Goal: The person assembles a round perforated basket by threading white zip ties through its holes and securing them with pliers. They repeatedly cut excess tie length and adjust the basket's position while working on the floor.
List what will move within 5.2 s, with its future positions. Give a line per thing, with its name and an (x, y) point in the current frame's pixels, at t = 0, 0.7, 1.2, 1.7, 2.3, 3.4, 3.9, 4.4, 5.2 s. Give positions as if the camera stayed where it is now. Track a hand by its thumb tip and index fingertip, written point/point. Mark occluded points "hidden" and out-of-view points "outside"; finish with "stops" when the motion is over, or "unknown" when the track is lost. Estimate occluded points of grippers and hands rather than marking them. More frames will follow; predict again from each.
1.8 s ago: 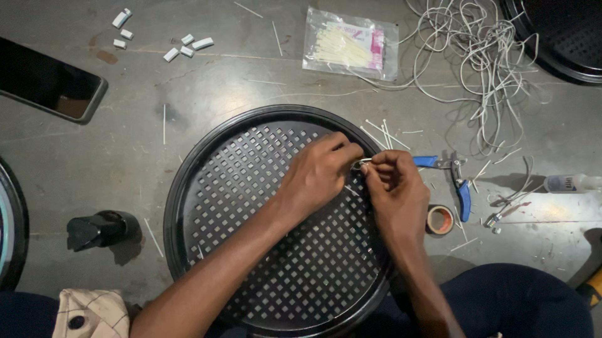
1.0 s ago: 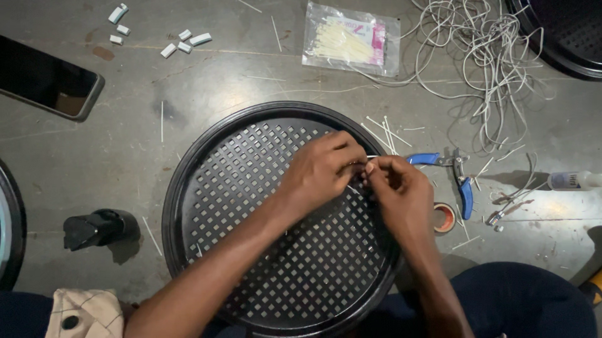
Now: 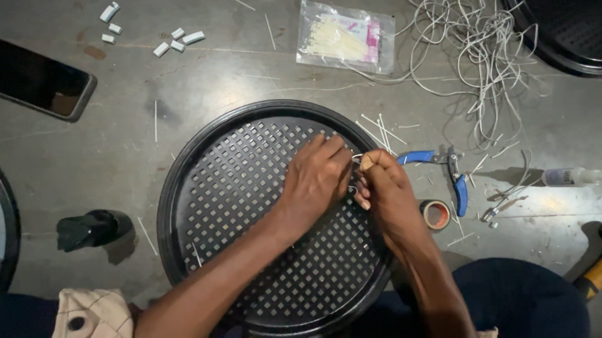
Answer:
blue-handled cutting pliers: (446, 165) (446, 165) (446, 165) (449, 157) (522, 137) (347, 186) (347, 188) (359, 198) (345, 202)
left hand: (344, 166)/(343, 164) (341, 153)/(336, 152) (339, 151)/(337, 149) (329, 156)/(332, 152) (329, 162)/(329, 153) (342, 150)/(338, 146) (342, 152)/(342, 146) (330, 143)/(327, 138) (334, 142)/(332, 137)
right hand: (365, 164)/(361, 171) (379, 172)/(382, 157) (423, 175)/(431, 161) (449, 176)/(462, 162) (511, 142)/(524, 100) (347, 177)/(339, 195) (349, 178)/(345, 189) (345, 195)/(352, 219) (334, 188)/(340, 221)

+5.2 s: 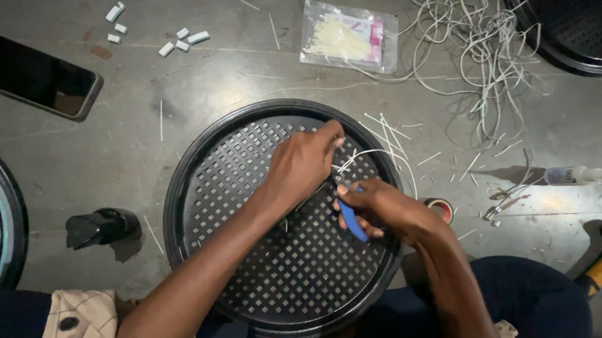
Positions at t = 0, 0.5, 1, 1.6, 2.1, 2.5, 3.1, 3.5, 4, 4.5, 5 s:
round black perforated basket with light blue rim: (283, 217) (283, 217) (283, 217) (283, 217) (281, 204) (297, 201) (308, 282) hidden hidden hidden hidden
blue-handled cutting pliers: (350, 200) (312, 252) (307, 246) (357, 202) (427, 155) (448, 121) (443, 148) stops
white zip tie offcut: (339, 169) (329, 152) (328, 156) (231, 71) outside outside outside hidden hidden hidden hidden
left hand: (339, 141)/(336, 136) (327, 122)/(323, 118) (329, 126)/(324, 122) (223, 44)/(179, 23) (249, 70)/(231, 56) (248, 91)/(221, 80) (214, 73)/(202, 71) unknown
right hand: (338, 187)/(345, 220) (304, 247)/(311, 270) (300, 238)/(307, 263) (346, 201)/(349, 221) (422, 141)/(416, 141) (438, 128)/(439, 126) (404, 195)/(419, 180) (481, 238)/(508, 218) outside outside unknown

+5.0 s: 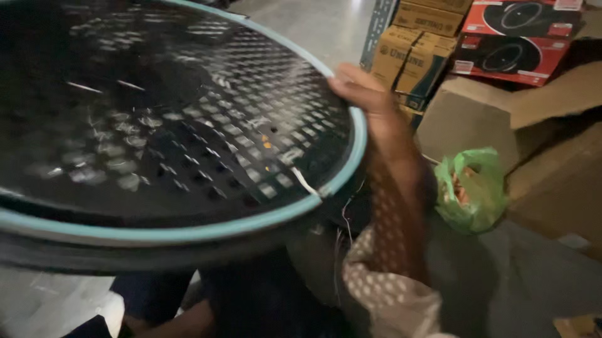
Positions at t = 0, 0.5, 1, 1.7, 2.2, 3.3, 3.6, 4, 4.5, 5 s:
round black perforated basket with light blue rim: (150, 122) (400, 199) (414, 202) (408, 201) (406, 204) (405, 195) (407, 194) (410, 192) (413, 196) (408, 197)
left hand: (167, 161)/(173, 130) (333, 146)/(333, 159) (368, 176)/(352, 159) (364, 179)/(344, 160) (359, 178)/(347, 168) (355, 177)/(345, 172) (356, 179)/(345, 173) (355, 181)/(347, 178) (367, 189)/(341, 179) (368, 191)/(343, 179)
right hand: (342, 81)/(327, 79) (473, 218)/(477, 204) (472, 228)/(471, 229) (465, 230)/(467, 237) (454, 225)/(470, 228) (383, 177)/(387, 179) (382, 179)/(390, 182) (368, 140)/(370, 139) (465, 201)/(484, 199) (455, 214)/(459, 216)

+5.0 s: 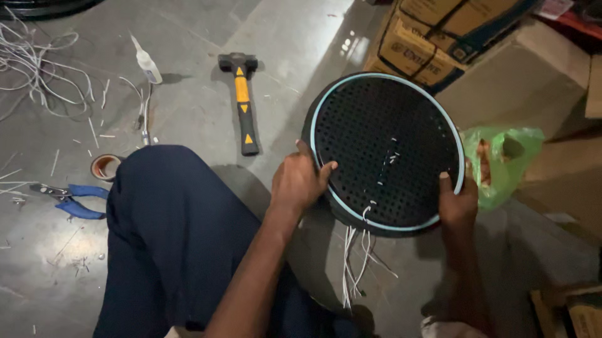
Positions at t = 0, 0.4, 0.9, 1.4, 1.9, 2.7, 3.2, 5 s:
round black perforated basket with light blue rim: (387, 153) (387, 145) (395, 145) (395, 141) (397, 137) (403, 136) (406, 132) hidden
left hand: (334, 164)/(297, 143) (331, 159)/(304, 145) (337, 164)/(313, 156) (338, 166)/(320, 173) (337, 165)/(322, 167) (340, 174)/(328, 168) (338, 175)/(330, 167) outside
right hand: (446, 177)/(448, 176) (380, 245)/(392, 237) (346, 264)/(343, 269) (346, 220)/(355, 240) (347, 248)/(344, 262) (369, 311)/(365, 300) (352, 246)/(360, 244) unknown

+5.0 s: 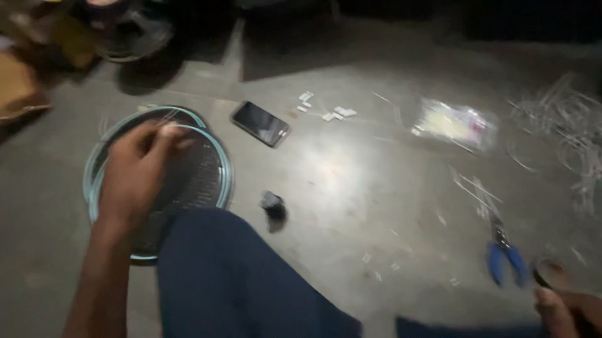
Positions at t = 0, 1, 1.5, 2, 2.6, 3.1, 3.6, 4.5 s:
round black perforated basket with light blue rim: (169, 188) (147, 158) (157, 122) (210, 79) (206, 98) (320, 147) (359, 160) (355, 177)
left hand: (179, 147)/(184, 153) (192, 197)/(190, 202) (415, 296)/(409, 290) (156, 110)/(158, 115) (143, 81)/(161, 84) (222, 103)/(251, 114) (269, 114)/(282, 133) (359, 88)/(344, 85)

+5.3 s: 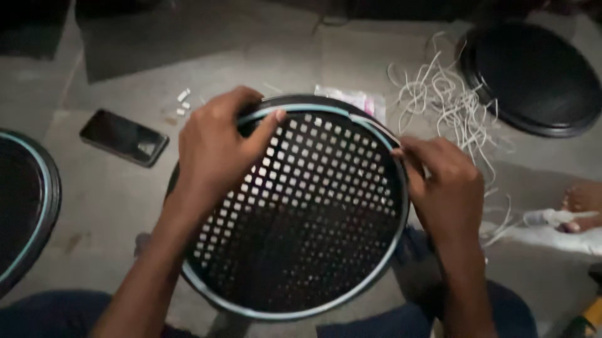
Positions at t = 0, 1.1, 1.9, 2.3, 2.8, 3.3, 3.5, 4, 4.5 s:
round black perforated basket with light blue rim: (289, 207) (294, 200) (299, 200) (303, 202) (296, 207) (294, 206) (293, 205) (296, 211) (301, 211)
left hand: (278, 117)/(258, 112) (287, 123)/(268, 114) (289, 119)/(270, 121) (318, 131)/(281, 116) (356, 169)/(309, 113) (364, 170)/(303, 113) (365, 168)/(303, 111) (340, 162)/(300, 115) (360, 173)/(305, 116)
right hand: (399, 156)/(402, 141) (381, 135)/(381, 133) (377, 154)/(394, 135) (354, 160)/(396, 132) (346, 186)/(380, 136) (357, 178)/(379, 135) (361, 180)/(379, 132) (354, 178)/(376, 129) (401, 150)/(377, 138)

